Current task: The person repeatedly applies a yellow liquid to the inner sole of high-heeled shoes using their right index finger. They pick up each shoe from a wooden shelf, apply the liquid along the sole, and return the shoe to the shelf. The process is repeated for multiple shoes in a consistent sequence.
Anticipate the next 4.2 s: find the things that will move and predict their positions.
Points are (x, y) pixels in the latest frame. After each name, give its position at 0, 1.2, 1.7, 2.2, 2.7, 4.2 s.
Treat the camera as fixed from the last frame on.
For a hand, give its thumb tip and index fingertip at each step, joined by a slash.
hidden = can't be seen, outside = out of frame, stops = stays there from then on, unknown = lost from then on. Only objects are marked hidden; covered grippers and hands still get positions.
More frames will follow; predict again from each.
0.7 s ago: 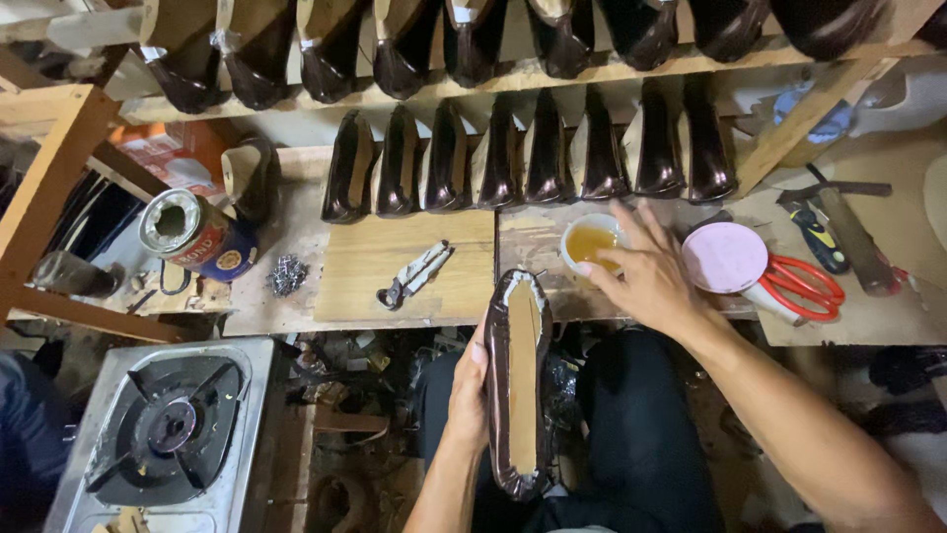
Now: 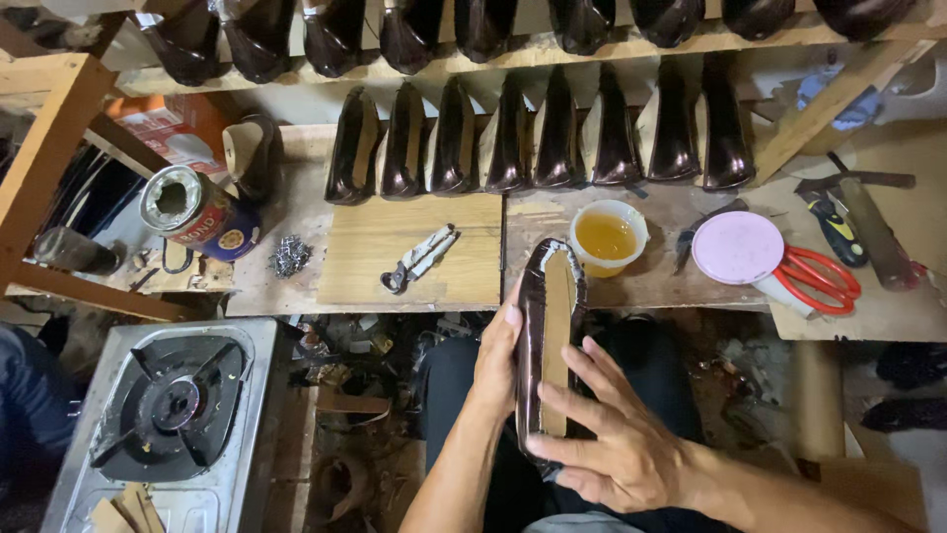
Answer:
dark glossy shoe with exposed tan sole: (550, 349) (558, 365) (538, 364) (504, 380) (529, 401) (557, 414)
left hand: (513, 307)/(535, 269) (527, 312)/(572, 316) (504, 309)/(536, 295) (447, 334)/(486, 302) (487, 385)/(505, 318) (543, 423)/(539, 344)
right hand: (560, 475)/(530, 443) (556, 476)/(536, 453) (552, 493)/(528, 459) (605, 279)/(619, 260) (589, 301)/(585, 288) (578, 373)/(564, 336)

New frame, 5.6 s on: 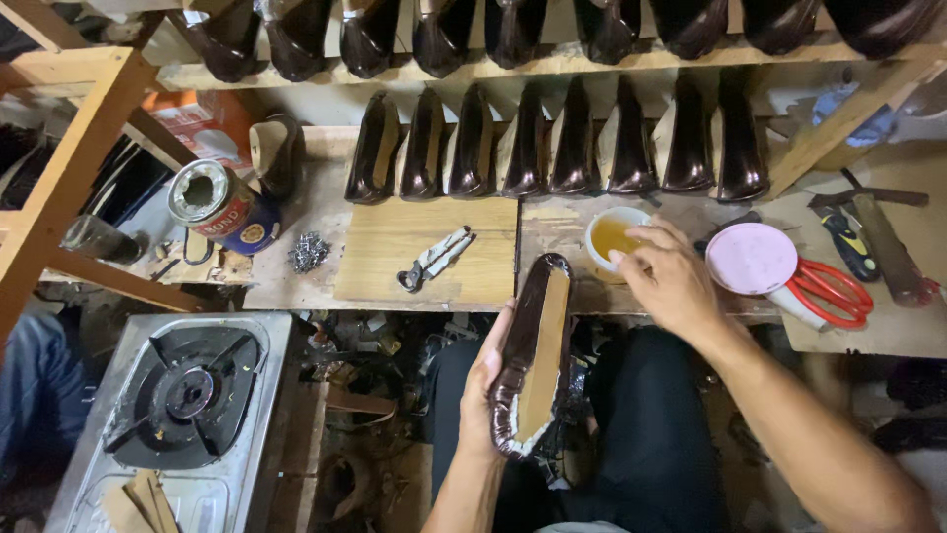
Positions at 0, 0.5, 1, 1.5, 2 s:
dark glossy shoe with exposed tan sole: (531, 355) (567, 330) (564, 344) (572, 355) (573, 366)
left hand: (492, 352)/(516, 304) (534, 335)/(541, 286) (533, 331)/(546, 298) (532, 332)/(559, 309) (532, 338)/(565, 313)
right hand: (613, 261)/(625, 274) (572, 413)/(548, 366) (571, 421)/(547, 396) (574, 443)/(548, 416) (575, 468)/(551, 444)

